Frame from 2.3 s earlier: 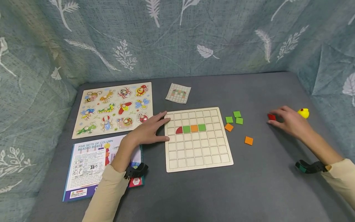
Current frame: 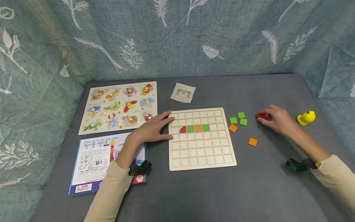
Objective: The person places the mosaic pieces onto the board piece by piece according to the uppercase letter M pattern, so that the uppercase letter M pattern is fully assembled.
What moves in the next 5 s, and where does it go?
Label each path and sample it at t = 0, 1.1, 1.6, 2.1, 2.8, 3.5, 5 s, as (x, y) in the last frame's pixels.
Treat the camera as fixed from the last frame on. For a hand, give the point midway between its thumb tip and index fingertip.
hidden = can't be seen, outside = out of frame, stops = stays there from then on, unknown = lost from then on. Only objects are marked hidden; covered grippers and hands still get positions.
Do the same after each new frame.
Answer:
red quarter-circle tile: (261, 115) (215, 121) (215, 119) (213, 124) (212, 126) stops
right hand: (248, 118) (207, 122) (207, 121) (205, 123) (203, 126) (202, 126) (218, 120)

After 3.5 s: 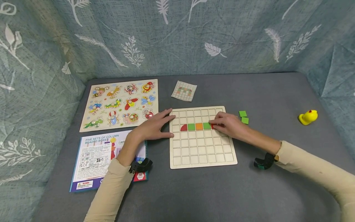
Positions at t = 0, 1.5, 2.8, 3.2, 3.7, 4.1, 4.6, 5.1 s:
green square tile: (245, 120) hidden (244, 122) (245, 123) (228, 121) (195, 136) (184, 136) (183, 135)
right hand: (203, 125) (220, 119) (236, 125) (237, 125) (221, 124) (190, 136) (178, 137) (178, 137)

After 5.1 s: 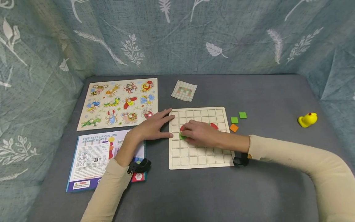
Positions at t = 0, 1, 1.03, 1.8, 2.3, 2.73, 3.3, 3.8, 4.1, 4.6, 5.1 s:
orange square tile: (234, 128) hidden hidden (236, 131) (233, 129) (208, 135) (188, 144) (183, 143) stops
right hand: (177, 137) (206, 130) (210, 129) (229, 134) (223, 131) (203, 138) (182, 145) (176, 143) (173, 143) (175, 144) (176, 144)

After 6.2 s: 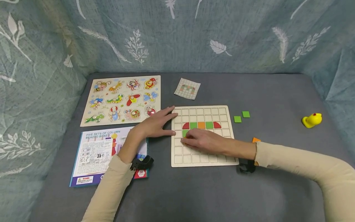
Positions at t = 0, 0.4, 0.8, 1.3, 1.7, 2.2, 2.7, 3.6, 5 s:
right hand: (177, 142) (177, 143) (177, 142) (179, 142) (179, 142) (180, 141) (213, 123) (237, 114) (231, 116)

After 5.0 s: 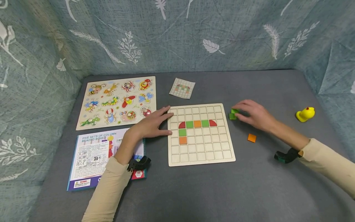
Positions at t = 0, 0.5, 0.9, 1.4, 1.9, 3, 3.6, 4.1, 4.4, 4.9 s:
green square tile: (235, 112) (215, 130) stops
right hand: (226, 113) (208, 131) (206, 132) (206, 132) (206, 132) (235, 135) (240, 138) stops

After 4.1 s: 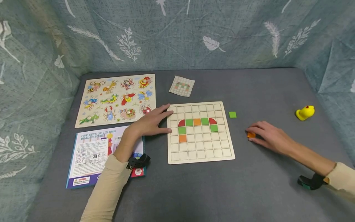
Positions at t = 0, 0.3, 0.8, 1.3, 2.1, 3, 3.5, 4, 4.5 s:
orange square tile: (251, 135) (251, 134) (251, 134) (251, 133) (229, 131) (214, 136) stops
right hand: (239, 135) (239, 135) (240, 135) (240, 134) (219, 132) (207, 138) (208, 139) (220, 123) (226, 116)

